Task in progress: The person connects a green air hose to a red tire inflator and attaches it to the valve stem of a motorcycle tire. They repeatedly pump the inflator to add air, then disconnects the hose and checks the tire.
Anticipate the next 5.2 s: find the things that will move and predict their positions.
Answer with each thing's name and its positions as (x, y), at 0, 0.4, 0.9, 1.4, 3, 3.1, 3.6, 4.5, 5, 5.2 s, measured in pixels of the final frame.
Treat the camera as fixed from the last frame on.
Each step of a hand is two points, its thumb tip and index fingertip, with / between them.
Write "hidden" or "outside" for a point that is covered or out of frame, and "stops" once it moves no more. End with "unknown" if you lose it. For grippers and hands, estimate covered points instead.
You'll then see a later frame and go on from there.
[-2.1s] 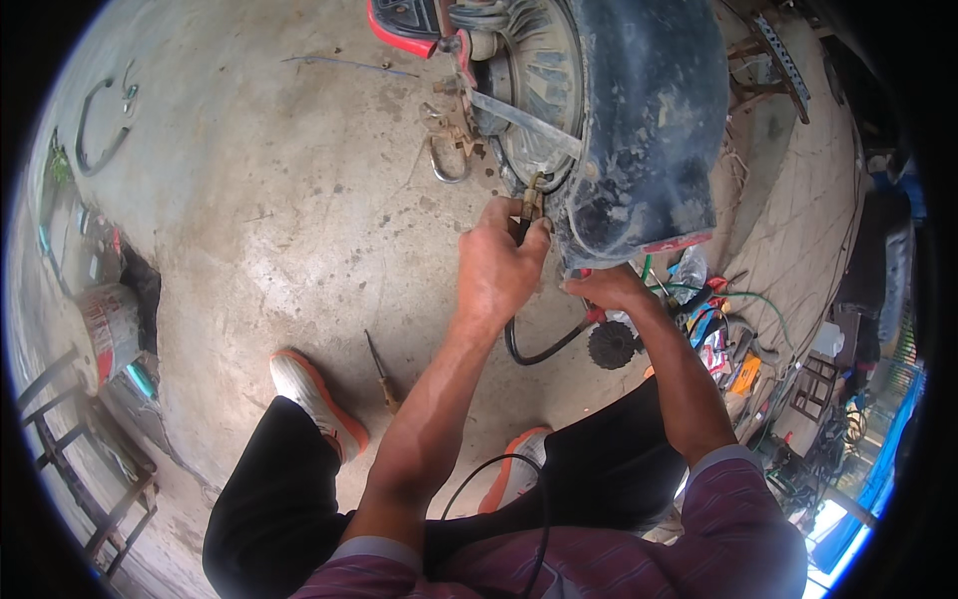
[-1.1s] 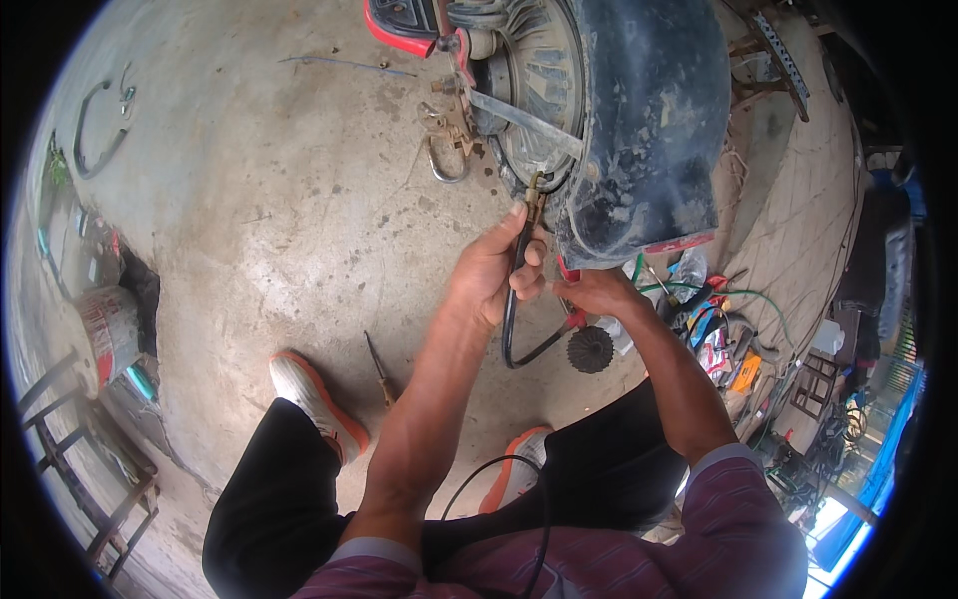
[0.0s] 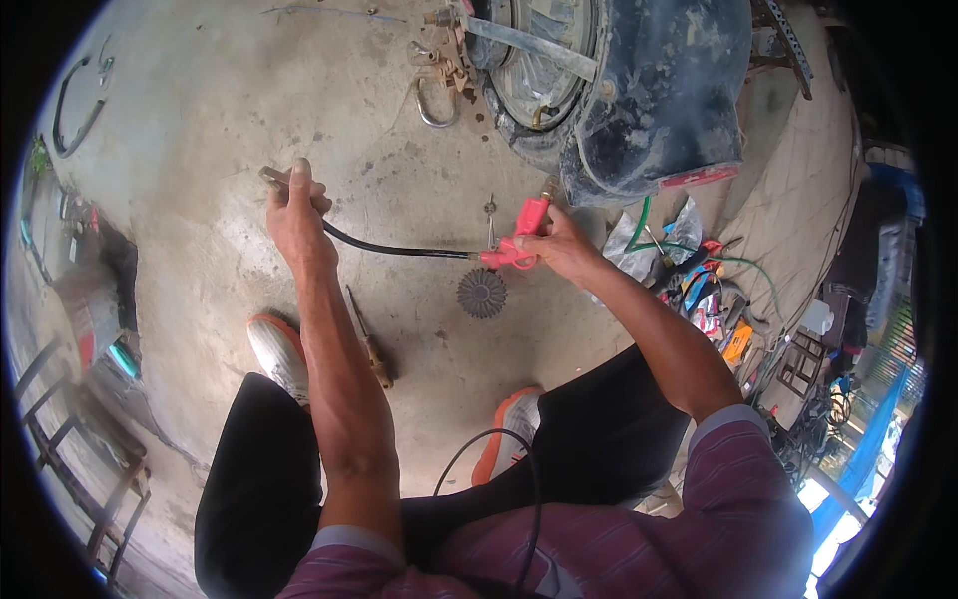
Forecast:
red tire inflator with gauge and black hose: (506, 255) (485, 248) (442, 267) (461, 263) (442, 269) (441, 268) (383, 277) (299, 323) (286, 326) (280, 306)
green air hose: (635, 240) (635, 240) (635, 240) (587, 243) (578, 212) (580, 213) (553, 237) (459, 320) (472, 347) (470, 321)
left hand: (299, 164)/(306, 171) (357, 194)/(323, 180) (508, 219)/(494, 199) (574, 221)/(576, 219) (506, 233)/(496, 214) (502, 237)/(500, 217) (475, 272)/(483, 256) (397, 351)/(389, 335) (407, 343)/(400, 341) (406, 328)/(397, 320)
right hand: (518, 238)/(522, 216) (499, 239)/(500, 231) (559, 232)/(564, 214) (574, 268)/(581, 230) (580, 205)/(580, 217) (569, 213)/(576, 223) (527, 241)/(530, 232) (468, 338)/(457, 337) (454, 332)/(467, 322) (454, 318)/(473, 310)

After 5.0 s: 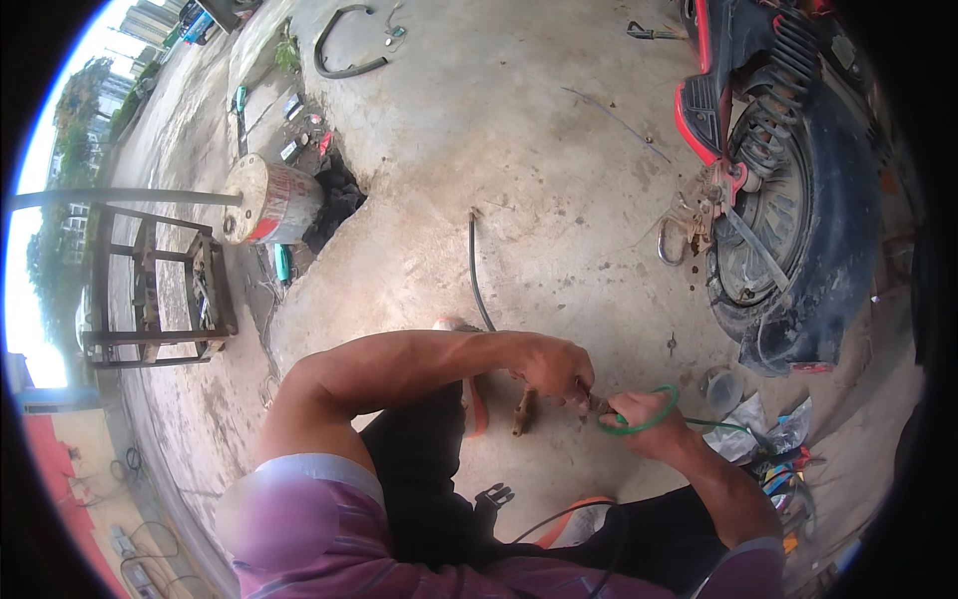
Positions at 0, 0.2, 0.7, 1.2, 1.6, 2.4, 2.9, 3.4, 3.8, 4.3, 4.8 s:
red tire inflator with gauge and black hose: (501, 341) (509, 325) (512, 316) (519, 308) (530, 323) (533, 330) (524, 304) (526, 308) (530, 327) (544, 302) (539, 303)
green air hose: (644, 421) (653, 404) (649, 409) (639, 423) (654, 415) (658, 411) (648, 405) (635, 406) (642, 417) (640, 403) (648, 394)
left hand: (578, 404)/(570, 401) (586, 394)/(579, 386) (590, 386)/(581, 378) (586, 394)/(577, 385) (591, 370)/(578, 362) (595, 364)/(579, 360) (592, 374)/(584, 366) (585, 381)/(576, 373) (588, 364)/(577, 361) (592, 373)/(583, 363) (596, 363)/(584, 359)
right hand: (611, 416)/(624, 414) (617, 406)/(633, 407) (621, 415)/(634, 418) (616, 429)/(619, 432) (617, 397)/(630, 399) (625, 387)/(631, 381) (618, 407)/(622, 409) (608, 414)/(607, 425) (610, 399)/(619, 400) (605, 413)/(607, 411) (616, 398)/(617, 400)

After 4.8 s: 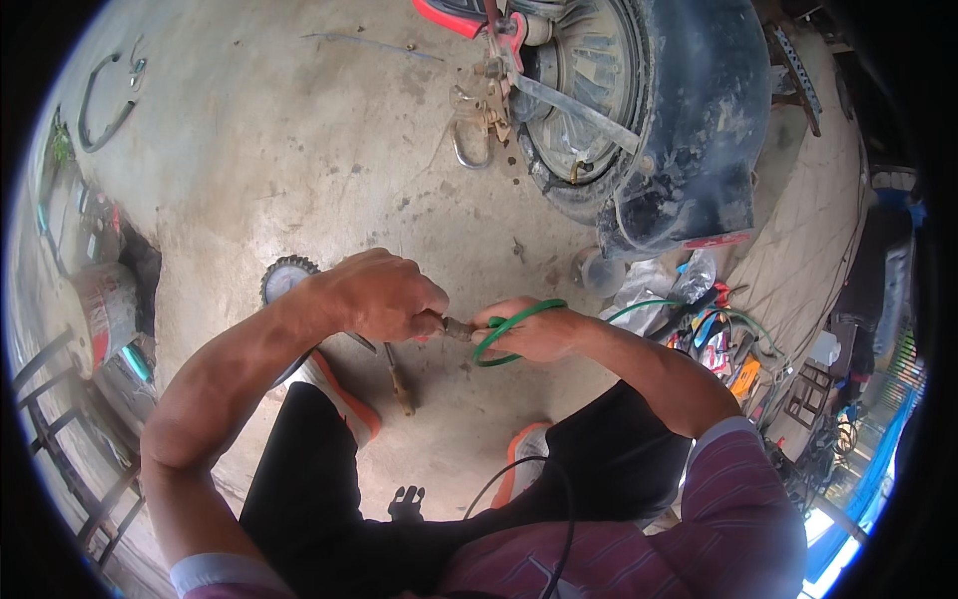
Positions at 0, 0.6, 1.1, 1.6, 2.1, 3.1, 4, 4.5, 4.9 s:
red tire inflator with gauge and black hose: (326, 299) (331, 319) (319, 284) (315, 271) (361, 250) stops
green air hose: (512, 322) (524, 346) (509, 332) (523, 300) (535, 273) (541, 282) (527, 337) (550, 330) (542, 332)
left hand: (430, 325)/(417, 325) (426, 321)/(407, 325) (427, 320)/(414, 321) (402, 268)/(392, 266) (483, 266)/(490, 250) (502, 257)/(494, 247) (482, 287)/(491, 276) (508, 258)/(512, 259) (535, 244)/(530, 249)
right hand: (478, 345)/(481, 343) (469, 342)/(485, 333) (471, 352)/(477, 351) (484, 292)/(479, 284) (506, 261)/(498, 254) (521, 256)/(508, 250) (512, 314)/(498, 325) (528, 291)/(516, 313) (532, 285)/(519, 309)

